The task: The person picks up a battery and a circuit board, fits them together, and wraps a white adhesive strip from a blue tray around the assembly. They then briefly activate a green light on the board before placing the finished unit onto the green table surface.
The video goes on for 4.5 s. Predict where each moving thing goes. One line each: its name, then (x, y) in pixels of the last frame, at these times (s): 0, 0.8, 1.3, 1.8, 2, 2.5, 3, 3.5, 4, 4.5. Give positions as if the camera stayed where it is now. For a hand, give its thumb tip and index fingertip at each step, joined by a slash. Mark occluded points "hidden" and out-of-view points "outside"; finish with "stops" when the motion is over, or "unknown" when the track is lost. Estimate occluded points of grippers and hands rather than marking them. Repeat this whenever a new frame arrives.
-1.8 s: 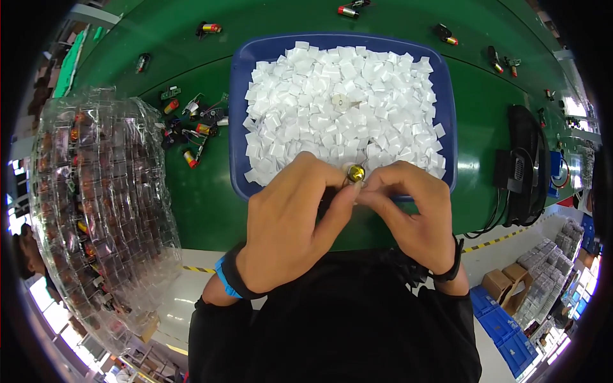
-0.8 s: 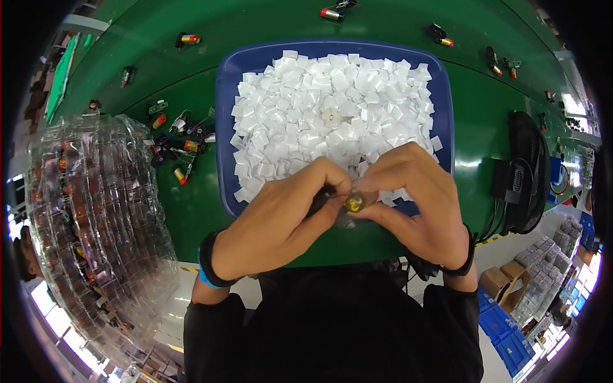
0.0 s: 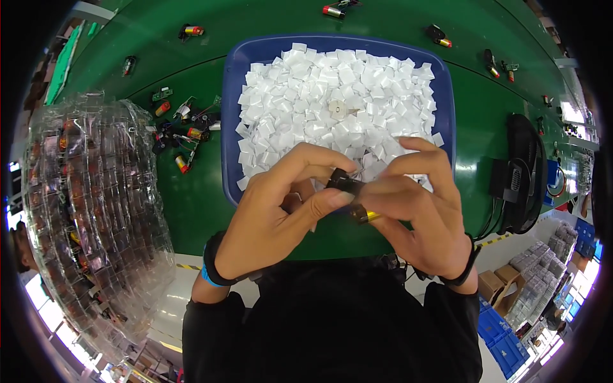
red and gold battery with circuit board: (354, 199) (358, 183) (361, 187) (340, 195) (341, 198) (361, 196) outside (232, 20) stops
red and gold battery with circuit board: (334, 11) (334, 11) (334, 11) (334, 11) (334, 11) (334, 11) (314, 4) (321, 4) (358, 162) (371, 160)
left hand: (339, 192)/(340, 166) (332, 187)/(352, 154) (352, 211)/(361, 174) (339, 208)/(340, 172) (337, 211)/(340, 175) (354, 209)/(366, 177) outside (314, 15)/(310, 24) (346, 188)/(348, 160) (349, 175)/(347, 161)
right hand: (365, 216)/(369, 200) (378, 194)/(389, 189) (380, 198)/(391, 189) (359, 226)/(374, 205) (356, 220)/(364, 199) (370, 210)/(363, 193) (341, 11)/outside (358, 17)/(353, 22) (372, 175)/(377, 162) (409, 156)/(409, 126)

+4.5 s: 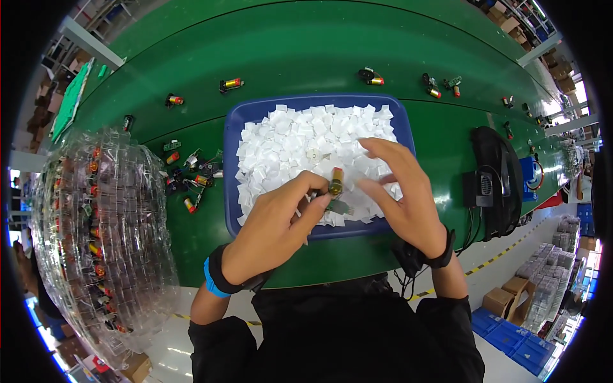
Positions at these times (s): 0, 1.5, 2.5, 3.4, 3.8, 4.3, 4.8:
red and gold battery with circuit board: (335, 186) (334, 208) (323, 222) (292, 217) (290, 225) (298, 114) hidden
left hand: (323, 202)/(321, 193) (333, 215)/(341, 199) (321, 237)/(318, 205) (312, 224)/(308, 225) (313, 227)/(309, 229) (305, 124)/(294, 129) (305, 61)/(309, 41)
right hand: (368, 181)/(364, 157) (355, 222)/(354, 215) (338, 234)/(344, 218) (326, 242)/(335, 231) (329, 243)/(335, 231) (378, 271)/(386, 233) (380, 317)/(386, 297)

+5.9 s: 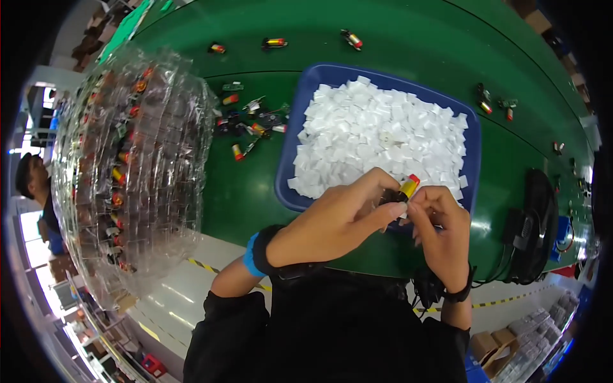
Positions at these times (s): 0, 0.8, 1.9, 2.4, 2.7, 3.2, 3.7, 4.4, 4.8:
red and gold battery with circuit board: (405, 190) (400, 203) (390, 211) (396, 221) (395, 229) (383, 214) (378, 213) (390, 215) (385, 208)
left hand: (391, 206)/(395, 189) (384, 215)/(388, 195) (382, 222)/(393, 201) (381, 234)/(392, 210) (380, 237)/(391, 211) (377, 225)/(386, 188) (371, 225)/(378, 187) (367, 222)/(386, 194) (371, 219)/(390, 193)
right hand: (409, 207)/(414, 202) (410, 212)/(409, 193) (404, 227)/(407, 211) (406, 237)/(411, 219) (404, 221)/(414, 204) (389, 235)/(408, 213) (396, 229)/(417, 201) (405, 220)/(411, 202) (400, 221)/(414, 195)

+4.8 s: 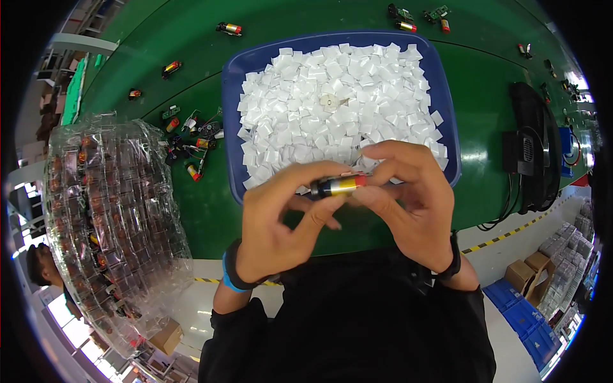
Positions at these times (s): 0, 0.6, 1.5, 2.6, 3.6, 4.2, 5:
red and gold battery with circuit board: (338, 186) (349, 196) (233, 24) stops
red and gold battery with circuit board: (404, 21) (404, 21) (376, 28) (351, 141) (345, 167) (340, 172) (330, 175)
left hand: (332, 201)/(341, 165) (353, 200)/(359, 180) (366, 69)/(363, 67) (347, 176)/(343, 156) (335, 170)/(338, 161) (339, 178)/(350, 153) (331, 194)/(329, 149)
right hand: (362, 194)/(368, 159) (368, 211)/(367, 182) (403, 40)/(399, 31) (375, 175)/(373, 163) (364, 174)/(362, 150) (366, 188)/(367, 170) (361, 202)/(367, 171)

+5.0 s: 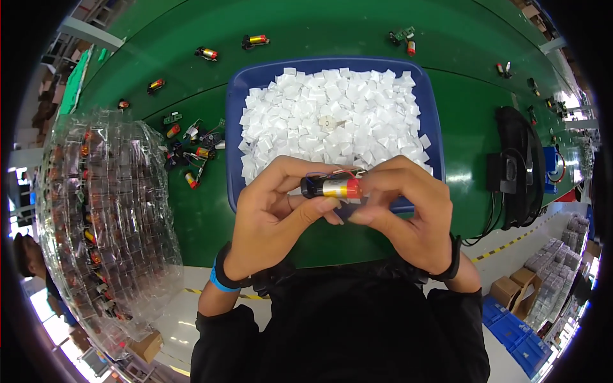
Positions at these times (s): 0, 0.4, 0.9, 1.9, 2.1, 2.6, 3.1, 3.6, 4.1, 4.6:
red and gold battery with circuit board: (332, 187) (335, 199) (362, 199) (354, 199) (355, 195) (357, 187) (298, 40) (267, 37) stops
red and gold battery with circuit board: (406, 41) (406, 41) (406, 41) (406, 41) (406, 41) (406, 41) (406, 41) (387, 39) (395, 59) (353, 198)
left hand: (329, 205)/(329, 165) (336, 213)/(329, 167) (339, 213)/(353, 183) (328, 199)/(351, 166) (326, 198)/(350, 165) (326, 190)/(346, 163) (305, 39)/(291, 44) (381, 28)/(368, 21) (393, 65)/(378, 40) (319, 223)/(309, 195)
right hand: (355, 214)/(363, 187) (348, 210)/(352, 192) (357, 212)/(351, 201) (370, 190)/(370, 176) (370, 190)/(371, 176) (367, 171)/(369, 165) (400, 104)/(390, 91) (410, 105)/(407, 81) (417, 103)/(421, 84) (373, 222)/(366, 206)

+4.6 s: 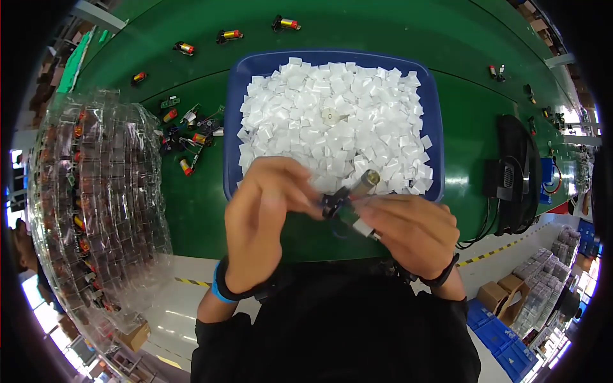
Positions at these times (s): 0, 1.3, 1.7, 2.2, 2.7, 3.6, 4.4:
red and gold battery with circuit board: (354, 194) (353, 195) (358, 214) (339, 214) (345, 203) (329, 200) (342, 193)
left hand: (321, 218)/(311, 189) (338, 236)/(341, 195) (330, 220)/(333, 188) (326, 222)/(339, 188) (330, 220)/(346, 188) (328, 216)/(326, 175) (335, 201)/(337, 169)
right hand: (373, 220)/(369, 204) (368, 201)/(350, 163) (364, 226)/(359, 204) (357, 233)/(361, 225) (364, 216)/(368, 210) (344, 221)/(356, 200) (357, 213)/(355, 205)

